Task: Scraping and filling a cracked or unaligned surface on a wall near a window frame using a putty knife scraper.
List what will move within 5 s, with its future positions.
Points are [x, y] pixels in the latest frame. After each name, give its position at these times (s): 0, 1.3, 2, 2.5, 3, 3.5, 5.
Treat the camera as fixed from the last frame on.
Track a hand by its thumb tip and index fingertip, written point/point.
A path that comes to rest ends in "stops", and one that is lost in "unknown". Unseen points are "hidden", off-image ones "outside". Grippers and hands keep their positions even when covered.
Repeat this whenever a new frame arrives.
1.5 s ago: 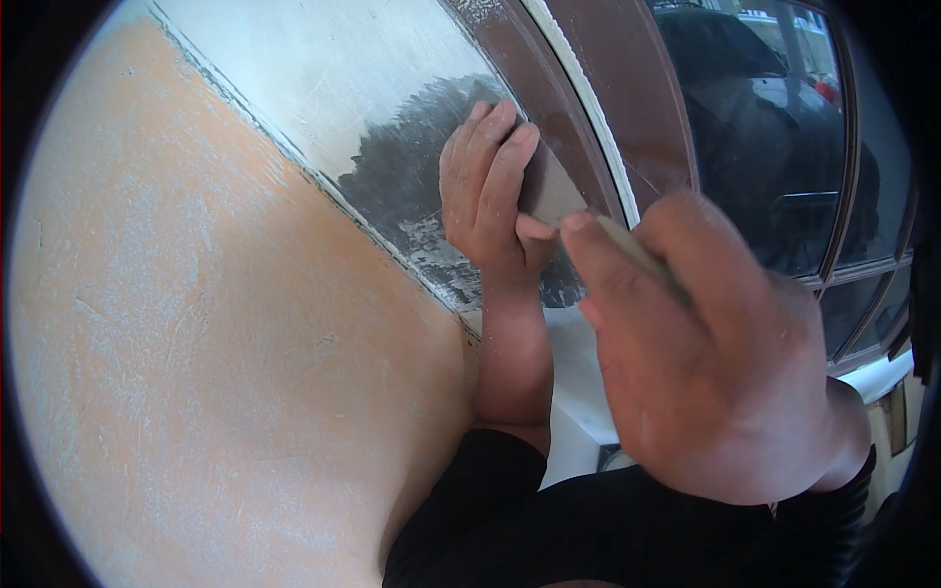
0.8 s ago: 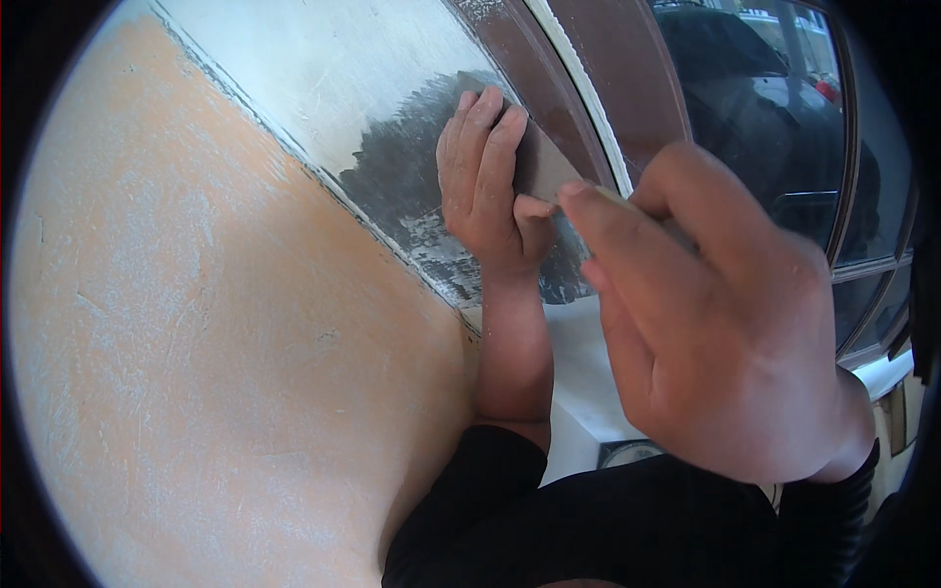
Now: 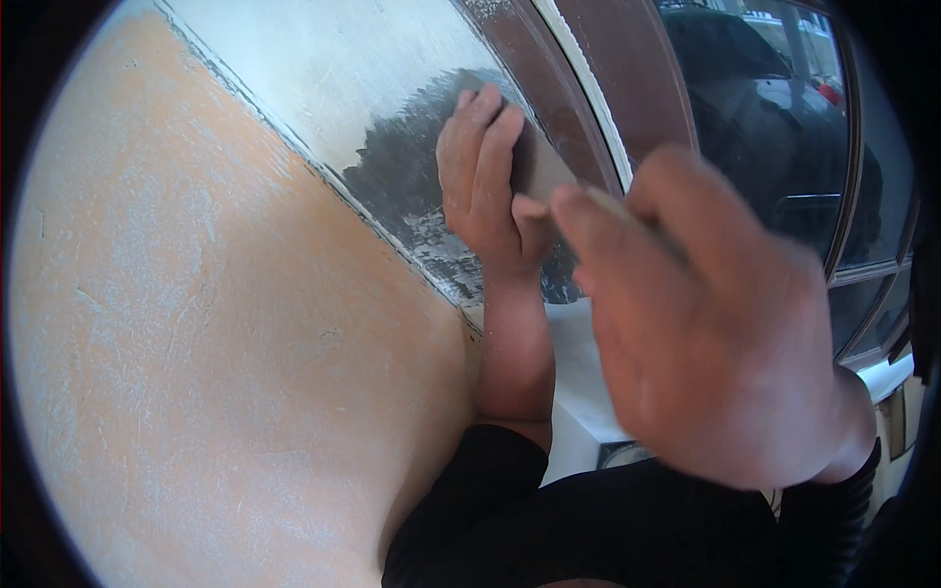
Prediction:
metal putty knife with beige handle: [559, 179] [556, 173] [541, 183] [531, 159] [551, 180] [546, 173] [532, 169]
left hand: [546, 203]/[515, 109] [551, 201]/[507, 109] [534, 192]/[497, 104] [529, 190]/[492, 101] [539, 192]/[500, 103] [527, 195]/[493, 105] [525, 192]/[498, 105]
right hand: [617, 271]/[564, 199] [622, 263]/[575, 193] [601, 260]/[541, 190] [608, 250]/[550, 185] [617, 256]/[560, 188] [615, 262]/[564, 195] [601, 271]/[541, 213]

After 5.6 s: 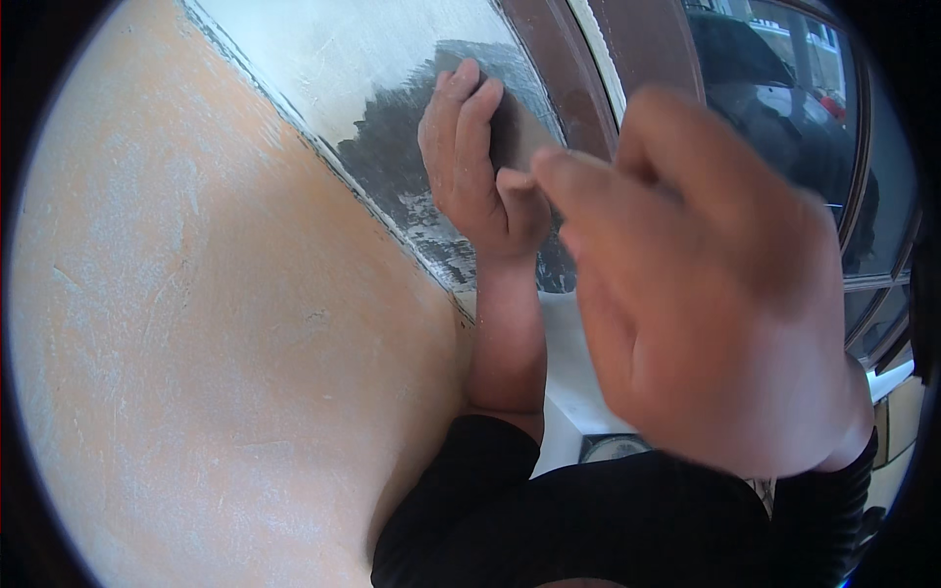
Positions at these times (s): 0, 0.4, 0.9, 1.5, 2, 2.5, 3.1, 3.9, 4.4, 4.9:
metal putty knife with beige handle: [534, 144] [534, 133] [546, 151] [532, 144] [529, 163] [535, 144] [526, 151] [525, 149] [513, 157] [507, 147]
left hand: [525, 171]/[501, 82] [527, 167]/[496, 76] [524, 164]/[497, 80] [531, 171]/[498, 83] [524, 179]/[488, 85] [523, 170]/[492, 89] [517, 177]/[487, 92] [519, 170]/[486, 90] [506, 184]/[478, 94] [503, 181]/[472, 96]
right hand: [616, 238]/[554, 171] [614, 222]/[561, 161] [631, 241]/[579, 173] [607, 237]/[556, 173] [602, 236]/[546, 185] [614, 241]/[556, 181] [602, 240]/[542, 182] [602, 244]/[540, 180] [587, 238]/[525, 181] [592, 239]/[521, 185]

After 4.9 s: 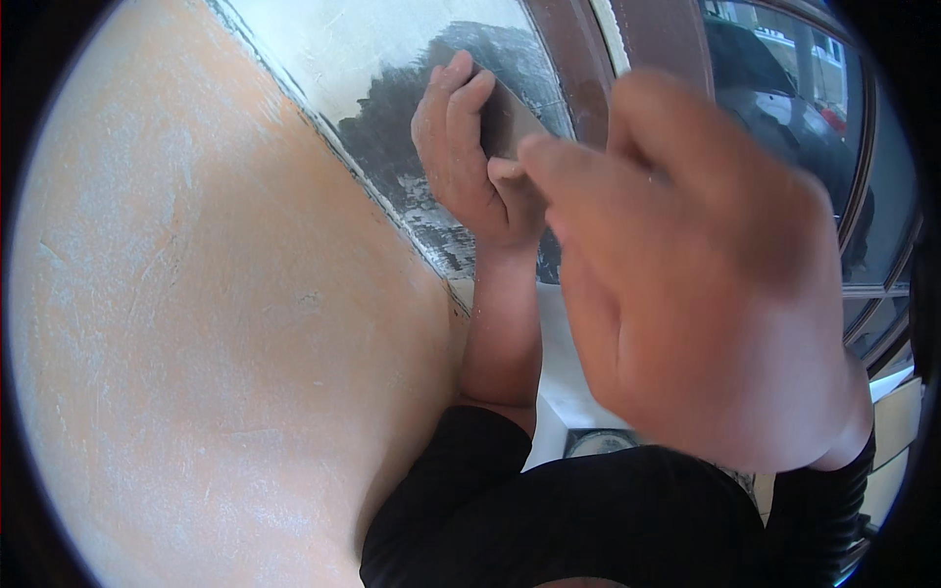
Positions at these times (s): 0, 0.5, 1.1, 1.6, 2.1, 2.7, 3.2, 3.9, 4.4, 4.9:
metal putty knife with beige handle: [522, 134] [539, 145] [546, 134] [546, 117] [562, 126] [554, 125] [571, 128] [625, 168] [739, 384] [644, 447]
left hand: [513, 168]/[484, 81] [532, 159]/[502, 75] [554, 143]/[515, 65] [557, 143]/[511, 54] [563, 143]/[520, 58] [559, 144]/[514, 58] [567, 151]/[523, 57] [598, 210]/[558, 76] [607, 173]/[428, 103] [586, 429]/[593, 424]
right hand: [607, 231]/[542, 170] [604, 217]/[548, 164] [612, 192]/[569, 144] [619, 170]/[578, 127] [622, 178]/[589, 136] [618, 173]/[580, 131] [628, 181]/[595, 139] [721, 237]/[694, 189] [764, 413]/[760, 401] [671, 462]/[665, 439]

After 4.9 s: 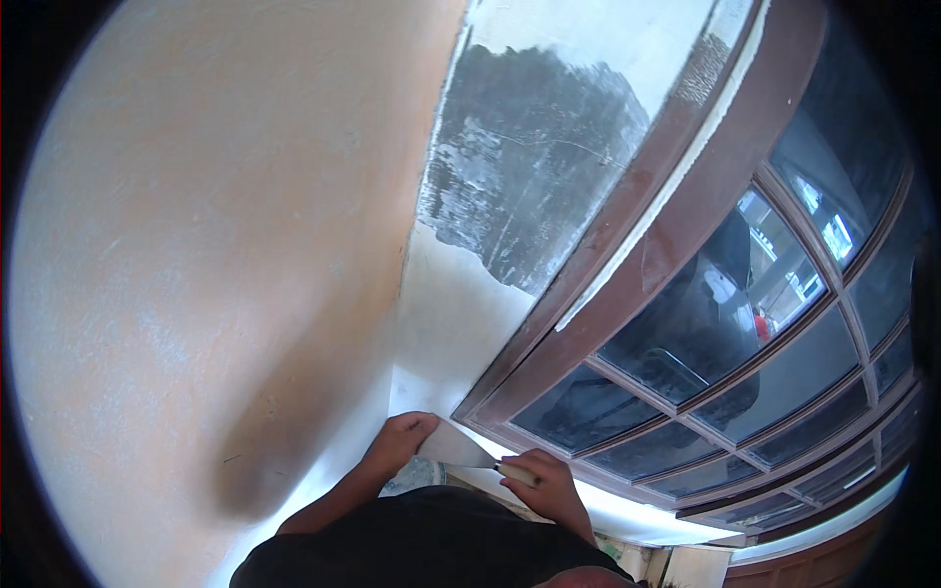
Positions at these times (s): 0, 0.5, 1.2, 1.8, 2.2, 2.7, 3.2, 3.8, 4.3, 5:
metal putty knife with beige handle: [482, 460] [474, 471] [519, 462] [491, 457] [468, 441] [494, 443] [531, 470] [558, 464] [540, 451] [504, 448]
left hand: [435, 419]/[439, 419] [389, 412]/[400, 421] [450, 448]/[452, 453] [413, 478]/[425, 459] [400, 448]/[401, 426] [418, 423]/[423, 406] [474, 437]/[482, 438] [515, 459]/[505, 454] [498, 452]/[491, 445] [470, 419]/[457, 406]
right hand: [505, 482]/[508, 460] [498, 490]/[503, 474] [549, 460]/[528, 468] [516, 443]/[502, 450] [498, 432]/[481, 437] [521, 442]/[502, 443] [552, 467]/[538, 464] [570, 465]/[558, 455] [552, 461]/[543, 444] [515, 463]/[514, 455]

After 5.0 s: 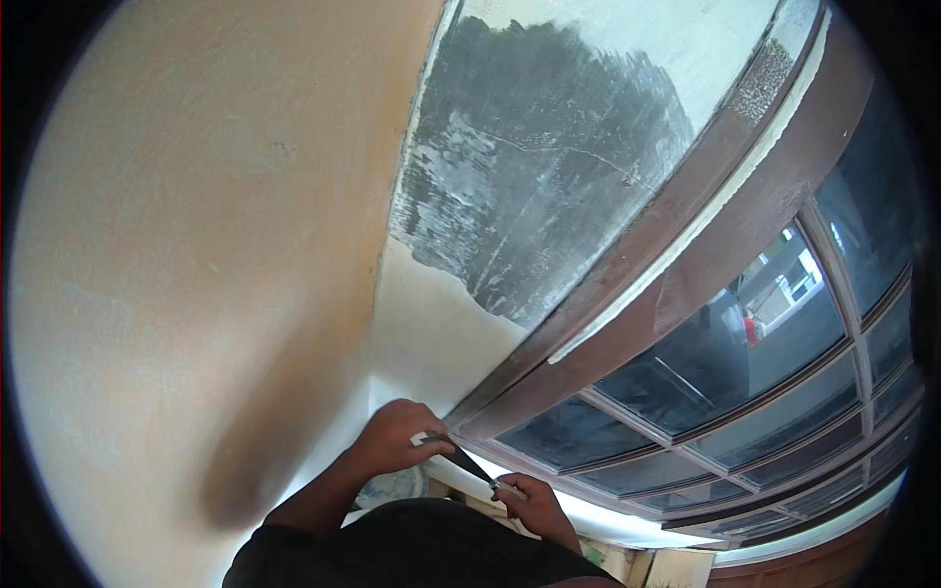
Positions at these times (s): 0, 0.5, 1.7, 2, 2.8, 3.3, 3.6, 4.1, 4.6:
metal putty knife with beige handle: [484, 476] [622, 424] [673, 312] [676, 308] [673, 310] [668, 296] [668, 324] [673, 303] [661, 308]
left hand: [447, 448]/[433, 435] [479, 355]/[461, 342] [683, 269]/[717, 244] [677, 245]/[716, 243] [675, 265]/[701, 248] [676, 248]/[702, 243] [677, 273]/[707, 262] [682, 265]/[709, 251] [679, 277]/[700, 243]
right hand: [496, 490]/[496, 480] [633, 450]/[644, 429] [663, 390]/[694, 345] [663, 399]/[696, 343] [655, 400]/[697, 338] [663, 410]/[702, 343] [655, 431]/[706, 365] [656, 413]/[702, 347] [655, 390]/[710, 324]

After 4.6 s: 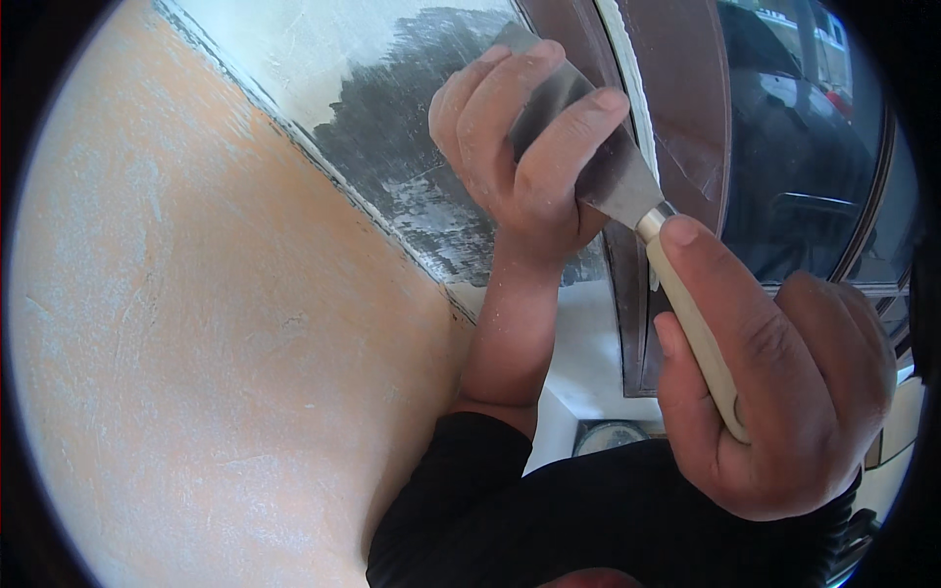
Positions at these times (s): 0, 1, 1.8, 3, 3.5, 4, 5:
metal putty knife with beige handle: [641, 203] [628, 188] [627, 173] [615, 173] [594, 165] [582, 144] [566, 126]
left hand: [657, 141]/[625, 96] [641, 128]/[608, 85] [645, 127]/[595, 79] [634, 118]/[582, 68] [627, 112]/[560, 66] [639, 115]/[563, 62] [622, 104]/[538, 56]
right hand: [706, 293]/[682, 191] [712, 314]/[687, 217] [704, 313]/[667, 217] [699, 302]/[660, 202] [684, 284]/[635, 182] [682, 275]/[628, 175] [665, 256]/[607, 161]

